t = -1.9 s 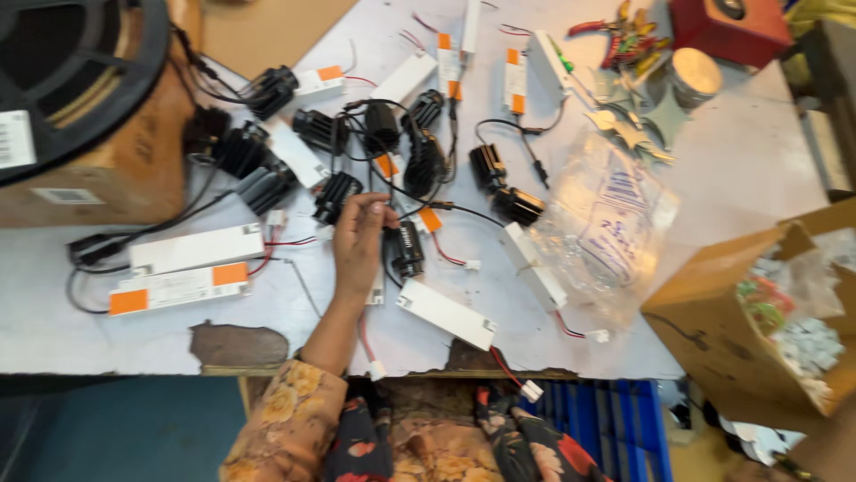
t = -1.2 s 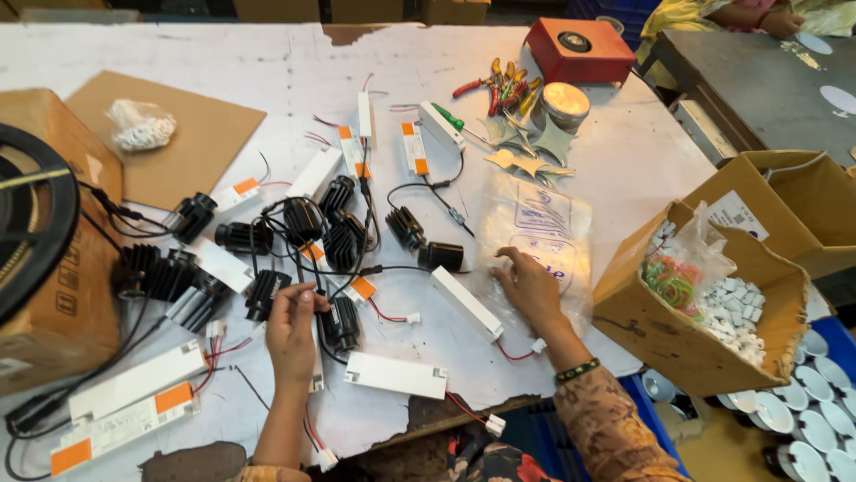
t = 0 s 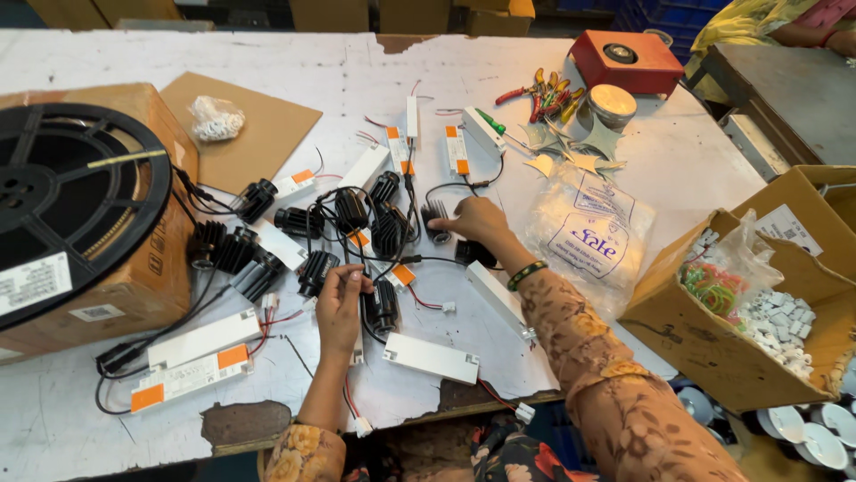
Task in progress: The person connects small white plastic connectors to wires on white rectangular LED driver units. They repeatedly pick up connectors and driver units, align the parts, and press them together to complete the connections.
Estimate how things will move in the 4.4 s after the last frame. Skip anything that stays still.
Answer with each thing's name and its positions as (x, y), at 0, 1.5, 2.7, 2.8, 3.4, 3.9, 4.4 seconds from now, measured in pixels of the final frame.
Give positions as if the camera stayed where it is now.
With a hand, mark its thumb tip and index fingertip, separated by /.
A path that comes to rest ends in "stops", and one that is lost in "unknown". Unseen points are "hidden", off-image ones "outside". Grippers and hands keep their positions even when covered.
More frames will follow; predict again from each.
white LED driver with orange labels: (456, 149) (457, 143) (438, 315) (435, 312) (440, 297) stops
handful of small white connectors: hidden hidden (512, 294) (514, 299) (490, 336) (484, 334) (485, 328)
left hand: (357, 273)/(364, 269) (372, 265)/(377, 266) (465, 365)/(459, 357) (465, 366)/(460, 358) (439, 354)/(432, 348) (444, 353)/(438, 347) (445, 354)/(440, 347)
right hand: (432, 228)/(461, 219) (469, 169)/(479, 148) (520, 281)/(501, 267) (520, 287)/(499, 274) (491, 320)/(476, 318) stops

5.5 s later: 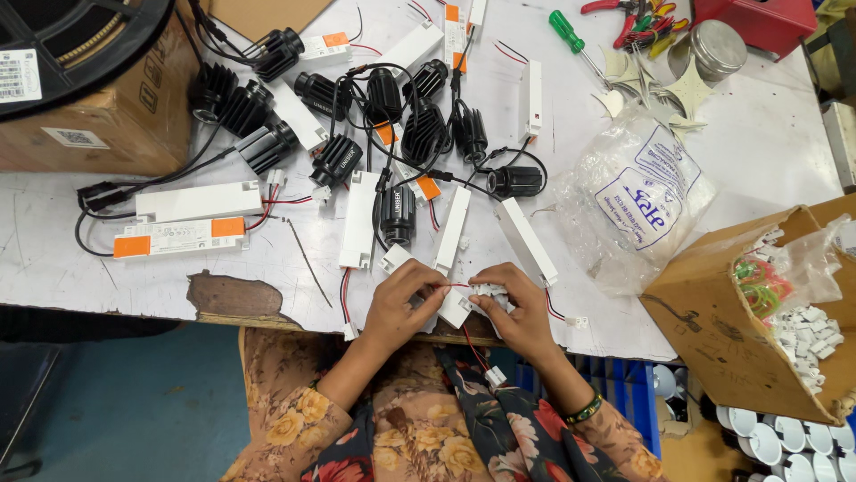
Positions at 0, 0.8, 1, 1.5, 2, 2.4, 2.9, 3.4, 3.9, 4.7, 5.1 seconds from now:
white LED driver with orange labels: (531, 98) (531, 98) (531, 98) (531, 98) (531, 98) (531, 98) (531, 98) (531, 98) (531, 98) (533, 84) (566, 141)
left hand: (446, 291)/(443, 281) (448, 294)/(444, 284) (447, 292)/(443, 280) (440, 284)/(441, 277) (449, 293)/(444, 285) (450, 295)/(445, 288) (452, 293)/(448, 279) (415, 266)/(434, 267) (413, 270)/(413, 257) (421, 294)/(418, 281) (416, 291)/(416, 280)
right hand: (472, 300)/(475, 282) (467, 296)/(468, 283) (469, 294)/(471, 277) (472, 298)/(468, 289) (470, 296)/(472, 285) (468, 298)/(470, 285) (478, 286)/(475, 273) (495, 246)/(475, 256) (470, 212)/(466, 206) (525, 86)/(545, 64) (550, 163)/(566, 129)

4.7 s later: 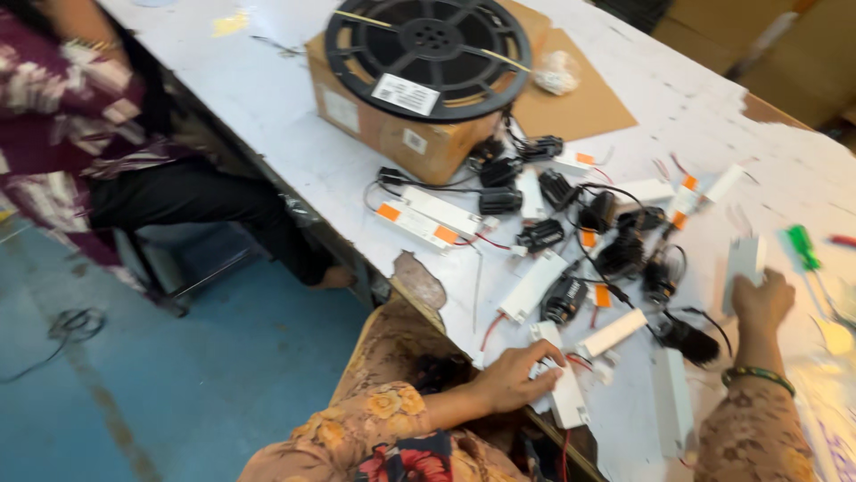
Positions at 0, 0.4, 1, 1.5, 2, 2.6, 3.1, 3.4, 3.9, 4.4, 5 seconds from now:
white LED driver with orange labels: (745, 272) (769, 334) (646, 372) (659, 383) (656, 393) (659, 397) stops
left hand: (557, 373)/(558, 362) (549, 370)/(552, 361) (542, 361)/(549, 352) (546, 357)/(550, 344) (543, 356)/(550, 345) (550, 372)/(556, 357) (543, 364)/(546, 354) (547, 372)/(547, 356) (544, 370)/(532, 354) (549, 369)/(556, 355) (549, 371)/(553, 363)
right hand: (735, 270)/(767, 262) (739, 344)/(776, 324) (598, 353)/(588, 322) (577, 351)/(575, 344) (573, 361)/(578, 358) (578, 376)/(582, 369) (569, 384)/(574, 374) (573, 385)/(579, 376) (565, 388)/(571, 378) (571, 387)/(573, 379) (574, 383)/(578, 378)

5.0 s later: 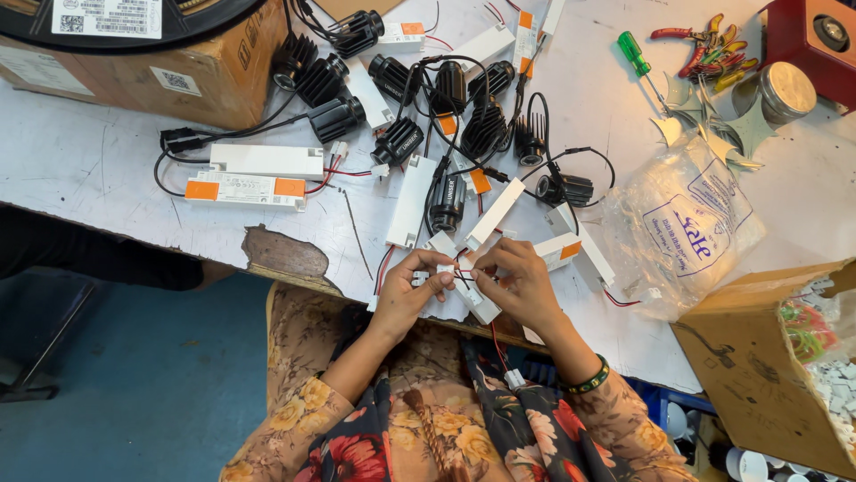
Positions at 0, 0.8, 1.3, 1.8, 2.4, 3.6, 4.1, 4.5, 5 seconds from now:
white LED driver with orange labels: (550, 253) (547, 253) (546, 252) (547, 254) (562, 250) hidden hidden hidden (610, 179)
white LED driver with orange labels: (552, 15) (552, 15) (552, 15) (552, 15) (552, 15) (552, 15) (575, 15) (573, 1) (494, 214)
left hand: (449, 275)/(451, 264) (446, 273)/(425, 269) (446, 272)/(420, 269) (447, 273)/(420, 270) (447, 275)/(431, 247) (423, 275)/(426, 269) (431, 278)/(434, 264) unknown
right hand: (475, 276)/(476, 270) (467, 282)/(471, 277) (468, 281)/(473, 278) (464, 281)/(470, 279) (490, 261)/(491, 258) (563, 128)/(569, 132) (539, 30)/(564, 12) (582, 20)/outside (536, 205)/(501, 195)

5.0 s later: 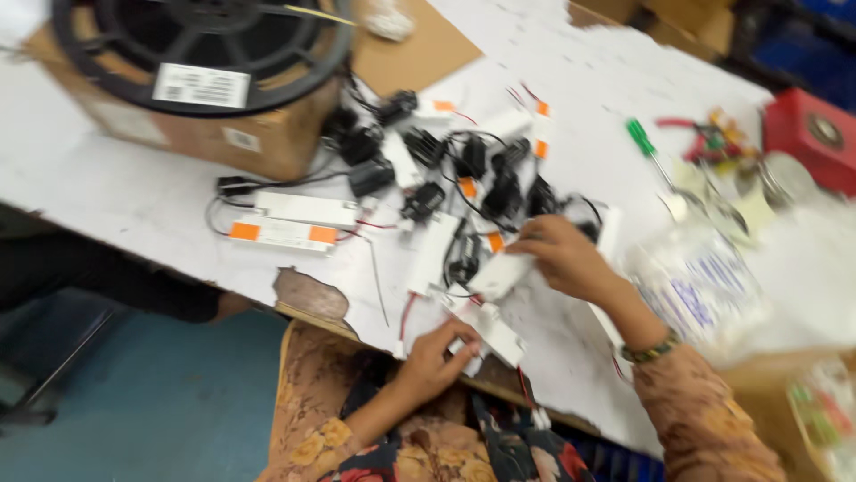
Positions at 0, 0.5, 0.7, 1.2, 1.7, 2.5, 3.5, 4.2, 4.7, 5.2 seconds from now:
white LED driver with orange labels: (504, 269) (538, 279) (543, 276) (538, 275) (534, 274) (534, 272) (529, 276) stops
handful of small white connectors: hidden hidden hidden (437, 346) (441, 327) (445, 334) (452, 338) (452, 336) (454, 340) (453, 343)
left hand: (474, 348)/(473, 338) (433, 348)/(436, 343) (434, 354)/(439, 353) (435, 338)/(448, 338) (462, 338)/(462, 322) (458, 336)/(467, 328) (466, 350)/(456, 317) (463, 346)/(457, 332) (464, 350)/(460, 335) (467, 351)/(450, 331)
right hand: (544, 264)/(512, 252) (490, 348)/(476, 325) (509, 337)/(493, 323) (492, 338)/(486, 331) (481, 334)/(484, 329) (487, 333)/(494, 329) (485, 346)/(493, 342) (488, 344)/(485, 336) (480, 345)/(483, 341) (475, 350)/(478, 344)

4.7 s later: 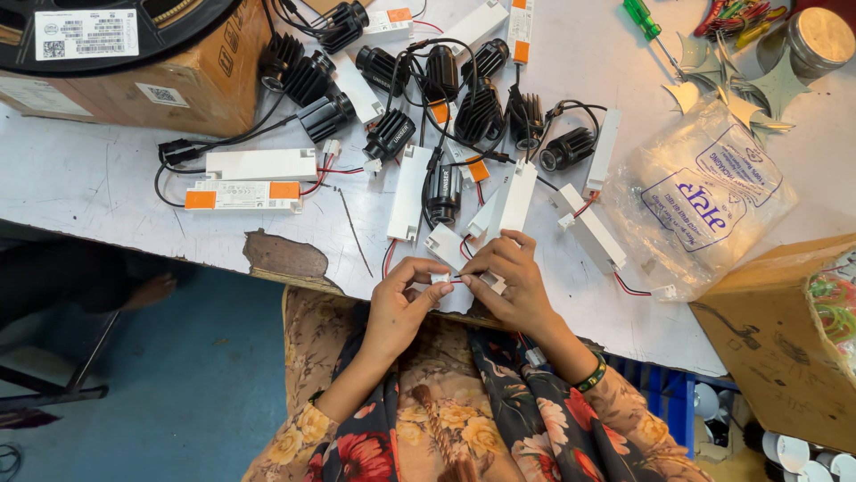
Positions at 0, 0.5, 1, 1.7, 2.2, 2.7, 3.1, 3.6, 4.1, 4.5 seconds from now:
white LED driver with orange labels: (516, 202) (513, 201) (507, 201) (542, 215) stops
handful of small white connectors: (440, 278) (439, 282) (451, 282) (519, 305) (519, 305) (519, 305) (519, 305) (519, 305) hidden hidden
left hand: (449, 288)/(444, 273) (452, 288)/(431, 270) (458, 298)/(445, 272) (475, 307)/(474, 294) (484, 315)/(485, 300) (477, 312)/(476, 298) (472, 307)/(471, 292) (473, 307)/(473, 293) (468, 292)/(473, 283) (419, 258)/(456, 266)
right hand: (466, 280)/(468, 275) (460, 286)/(463, 280) (471, 283)/(476, 279) outside (815, 334)/(853, 322) (813, 333)/(842, 325) (814, 334)/(846, 327) (818, 330)/(845, 321) (808, 303)/(839, 292) (457, 297)/(442, 275)

